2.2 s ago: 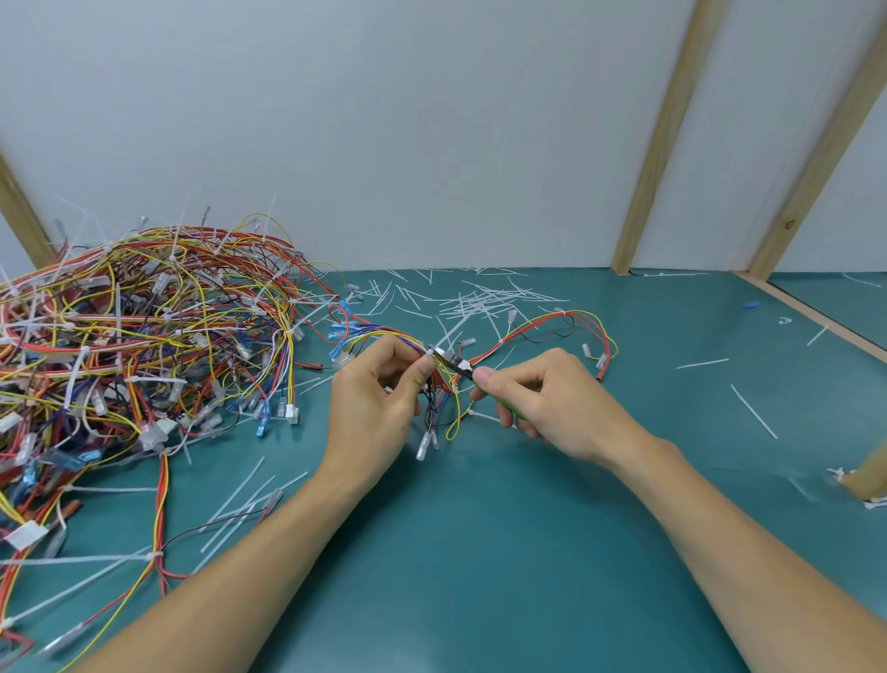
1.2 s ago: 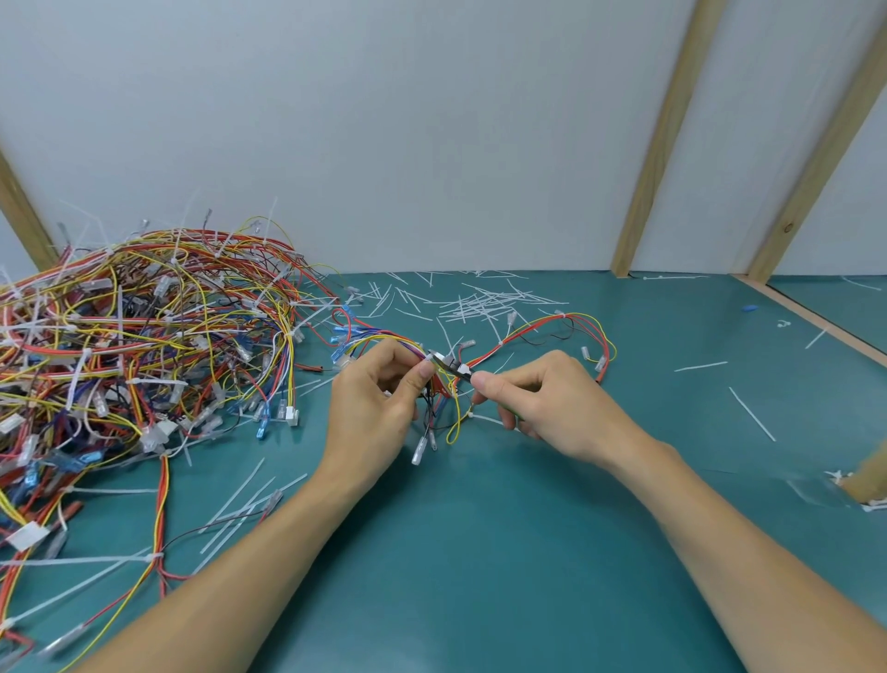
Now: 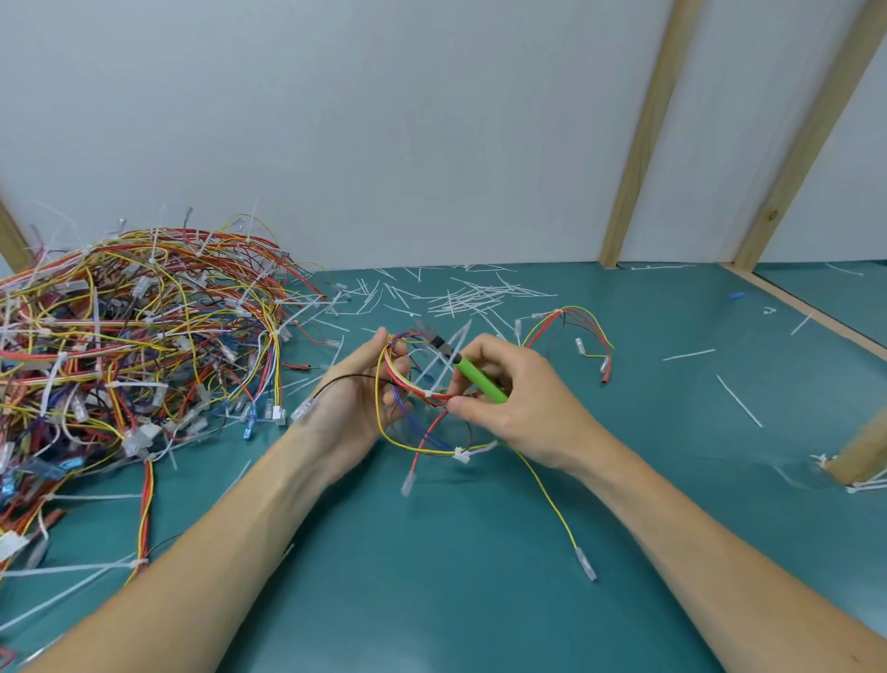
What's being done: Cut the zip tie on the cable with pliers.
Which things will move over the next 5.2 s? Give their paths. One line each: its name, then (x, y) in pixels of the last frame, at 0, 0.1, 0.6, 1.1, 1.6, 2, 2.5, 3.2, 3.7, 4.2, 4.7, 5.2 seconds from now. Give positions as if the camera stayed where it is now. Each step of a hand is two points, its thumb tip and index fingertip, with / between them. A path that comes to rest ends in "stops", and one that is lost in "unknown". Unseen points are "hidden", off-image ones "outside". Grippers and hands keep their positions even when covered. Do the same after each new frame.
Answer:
green-handled cutting pliers: (475, 375) (480, 371) (507, 341) (484, 358) (492, 349) (481, 365) (480, 367) (483, 365) (478, 369) (476, 366) (475, 370) (474, 374)
red and yellow wire harness with zip ties: (441, 397) (443, 389) (471, 356) (452, 380) (454, 389) (450, 380) stops
left hand: (391, 330)/(406, 350) (391, 328)/(405, 351) (358, 306)/(368, 317) (435, 358)/(443, 376) (416, 354)/(414, 362) (406, 349)/(410, 355) (405, 348)/(411, 357) (403, 346)/(408, 357) (411, 351)/(414, 360) (400, 348)/(405, 357) (411, 350)/(416, 359) (413, 356)/(420, 366)
right hand: (451, 402)/(460, 387) (453, 398)/(467, 381) (486, 362)/(502, 352) (448, 388)/(468, 377) (469, 350)/(480, 361) (460, 378)/(470, 365) (457, 379)/(471, 369) (461, 376)/(473, 371) (459, 378)/(469, 374) (457, 381)/(470, 368) (454, 379)/(463, 377) (454, 381)/(459, 385)

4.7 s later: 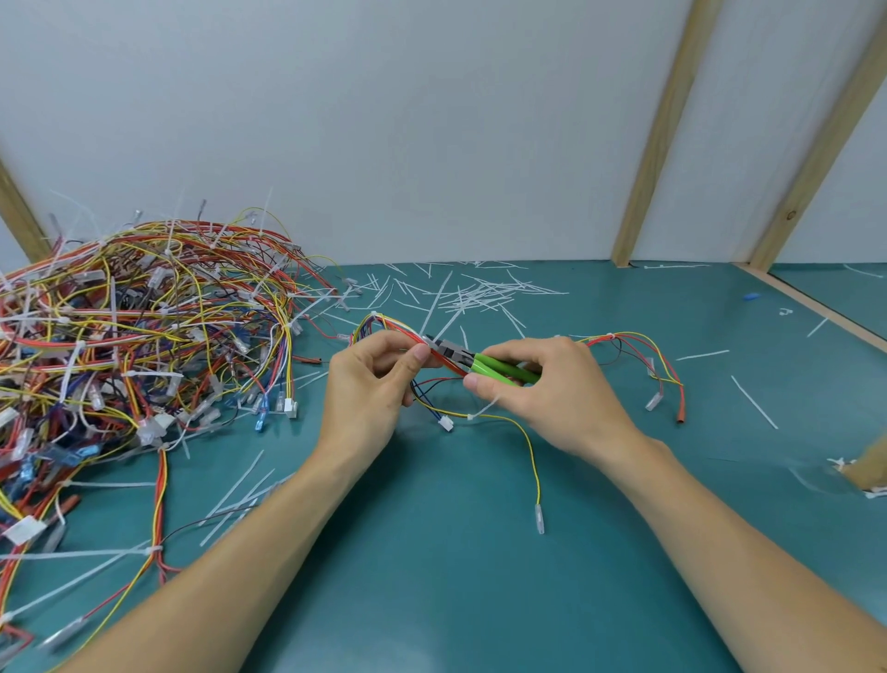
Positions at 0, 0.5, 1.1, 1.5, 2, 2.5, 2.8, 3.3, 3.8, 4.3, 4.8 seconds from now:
green-handled cutting pliers: (488, 366) (486, 370) (486, 370) (481, 360) (519, 331) (496, 360) (493, 369) (498, 342) (494, 358) stops
red and yellow wire harness with zip ties: (460, 372) (460, 374) (461, 377) (464, 379) (473, 370) (466, 390) (466, 385) (474, 357) (450, 359) (453, 367) (455, 367)
left hand: (423, 345)/(428, 354) (425, 351)/(432, 361) (428, 352)/(433, 362) (425, 339)/(433, 349) (423, 335)/(430, 358) (421, 354)/(423, 367) (428, 343)/(418, 356) (462, 347)/(468, 365) (408, 342)/(413, 357) (427, 356)/(427, 369) (432, 354)/(434, 369)
right hand: (467, 374)/(475, 373) (466, 376)/(471, 381) (468, 372)/(464, 369) (464, 361)/(467, 384) (493, 338)/(500, 352) (476, 390)/(486, 375) (478, 402)/(489, 381) (474, 363)/(499, 349) (472, 365)/(482, 384) (472, 389)/(488, 368) (472, 386)/(491, 362)

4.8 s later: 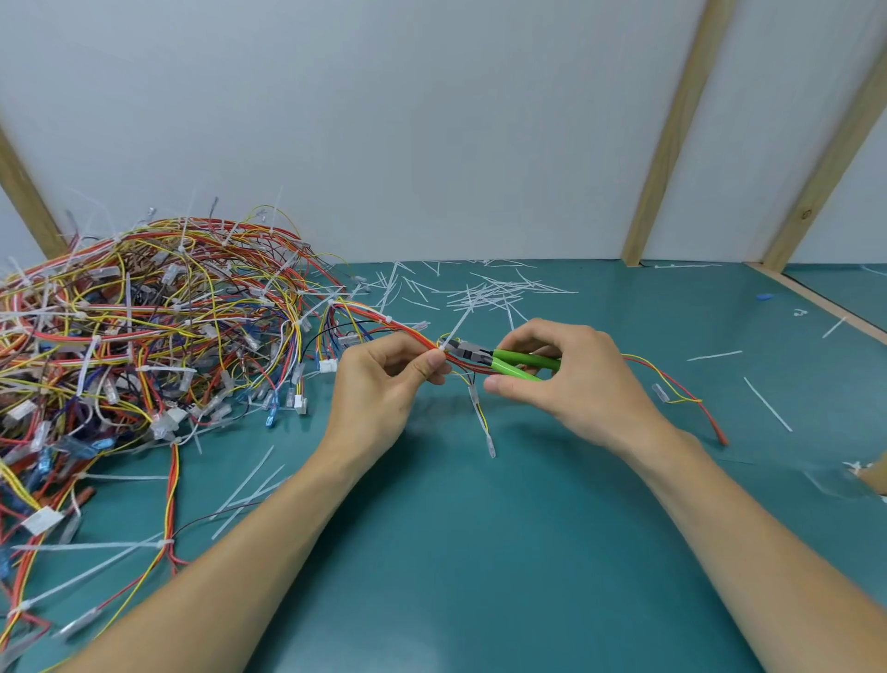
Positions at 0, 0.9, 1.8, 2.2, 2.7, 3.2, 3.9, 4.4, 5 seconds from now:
green-handled cutting pliers: (506, 362) (506, 368) (478, 363) (472, 361) (542, 336) (537, 344) (510, 350) (533, 363) (522, 369)
red and yellow wire harness with zip ties: (464, 365) (465, 368) (464, 369) (460, 365) (473, 366) (475, 357) (446, 364) stops
left hand: (441, 351)/(443, 367) (445, 352)/(449, 368) (447, 356)/(449, 368) (440, 351)/(442, 363) (419, 335)/(423, 351) (447, 346)/(452, 366) (458, 365)/(457, 369) (454, 373)/(453, 375) (457, 374)/(455, 376)
right hand: (482, 385)/(501, 360) (481, 381)/(497, 372) (486, 364)/(498, 385) (484, 359)/(492, 378) (520, 360)/(528, 353) (518, 363)/(527, 351) (482, 358)/(498, 357) (504, 394)/(521, 362) (497, 398)/(511, 369)

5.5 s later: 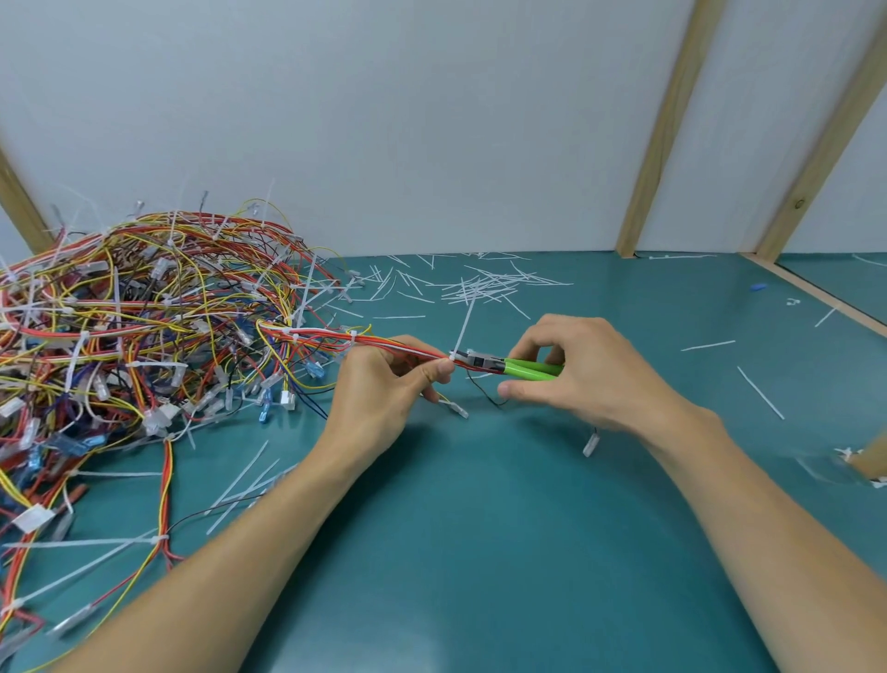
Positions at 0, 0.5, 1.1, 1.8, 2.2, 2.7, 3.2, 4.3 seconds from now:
right hand: (493, 392)/(516, 375) (502, 388)/(520, 383) (509, 382)/(518, 381) (500, 382)/(512, 356) (501, 385)/(509, 351) (504, 382)/(510, 348) (501, 389)/(511, 360) (499, 393)/(510, 373)

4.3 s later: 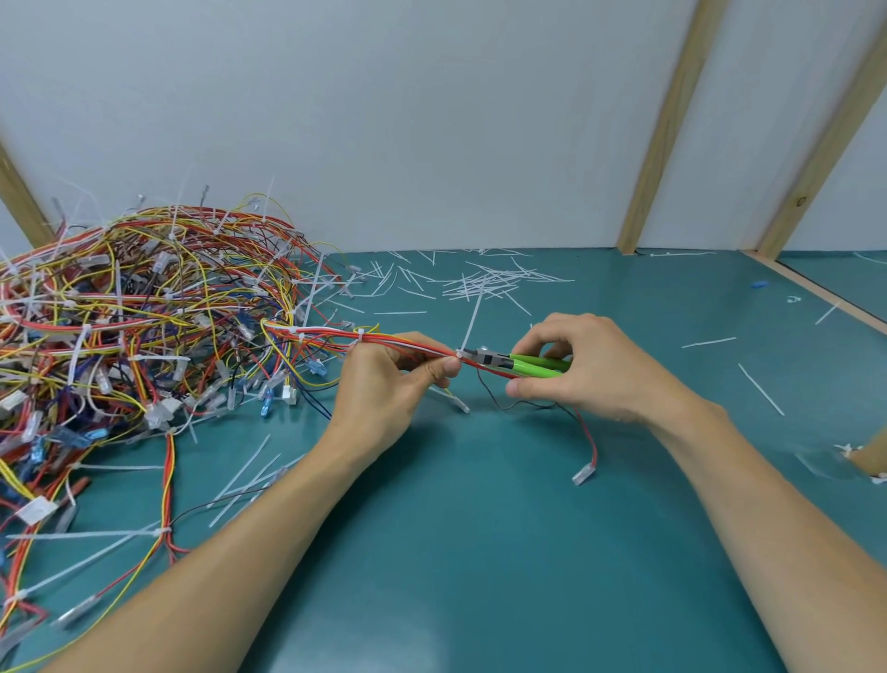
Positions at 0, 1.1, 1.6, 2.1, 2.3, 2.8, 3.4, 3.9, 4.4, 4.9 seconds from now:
green-handled cutting pliers: (525, 365) (526, 370) (525, 370) (546, 326) (568, 307) (545, 340) (625, 272) (519, 333) (505, 340) (510, 347)
red and yellow wire harness with zip ties: (438, 351) (441, 353) (442, 353) (434, 340) (428, 333) (419, 310) (457, 279) (377, 287) (361, 302) (335, 287)
left hand: (455, 362)/(454, 363) (456, 363)/(455, 367) (456, 364)/(455, 367) (448, 346)/(447, 352) (437, 332)/(437, 341) (404, 308)/(412, 313) (440, 318)/(439, 327) (465, 329)/(468, 330) (475, 340)/(471, 343) (422, 331)/(428, 334)
right hand: (501, 388)/(512, 369) (511, 389)/(528, 382) (514, 386)/(526, 380) (510, 341)/(533, 336) (534, 329)/(547, 325) (514, 360)/(522, 357) (597, 276)/(618, 265) (490, 334)/(511, 323) (485, 348)/(505, 337) (476, 350)/(500, 359)

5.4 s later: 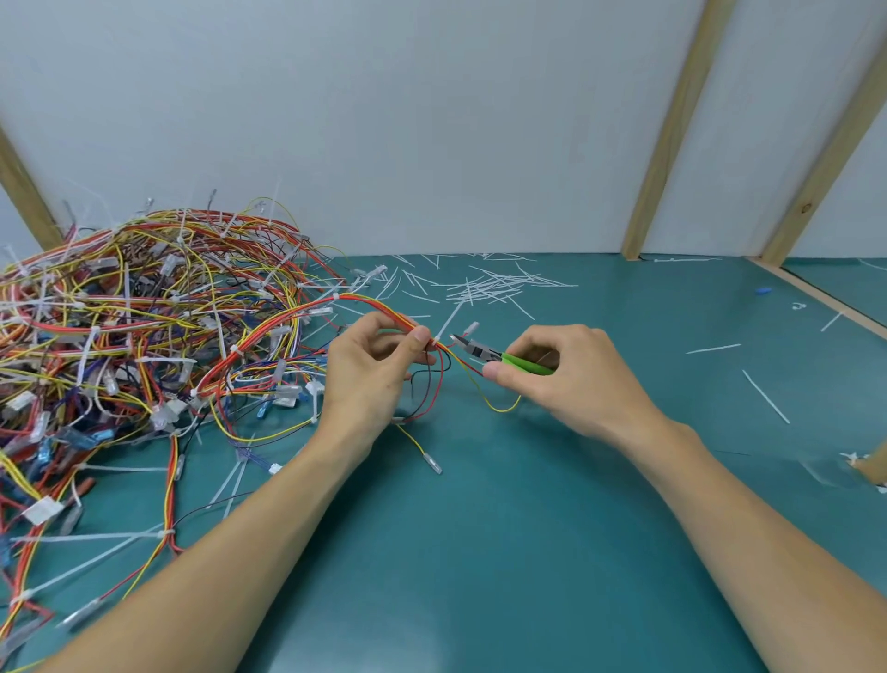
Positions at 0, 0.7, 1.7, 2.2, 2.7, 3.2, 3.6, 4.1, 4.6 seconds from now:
green-handled cutting pliers: (513, 361) (511, 354) (486, 362) (502, 369) (554, 287) (546, 341) (538, 345) (528, 330) (565, 317)
red and yellow wire harness with zip ties: (337, 297) (340, 302) (349, 304) (352, 306) (335, 298) (329, 302) (334, 312) (391, 318) (432, 316)
left hand: (426, 328)/(418, 333) (435, 332)/(434, 329) (438, 335)/(432, 338) (442, 338)/(434, 342) (422, 325)/(419, 330) (408, 326)/(400, 319) (406, 321)/(406, 321) (445, 325)/(456, 342) (399, 301)/(415, 303)
right hand: (482, 367)/(507, 376) (486, 362)/(510, 358) (480, 368)/(506, 392) (481, 365)/(515, 393) (546, 290)/(547, 329) (513, 361)/(530, 358) (507, 373)/(517, 365) (494, 349)/(508, 335) (530, 329)/(550, 322)

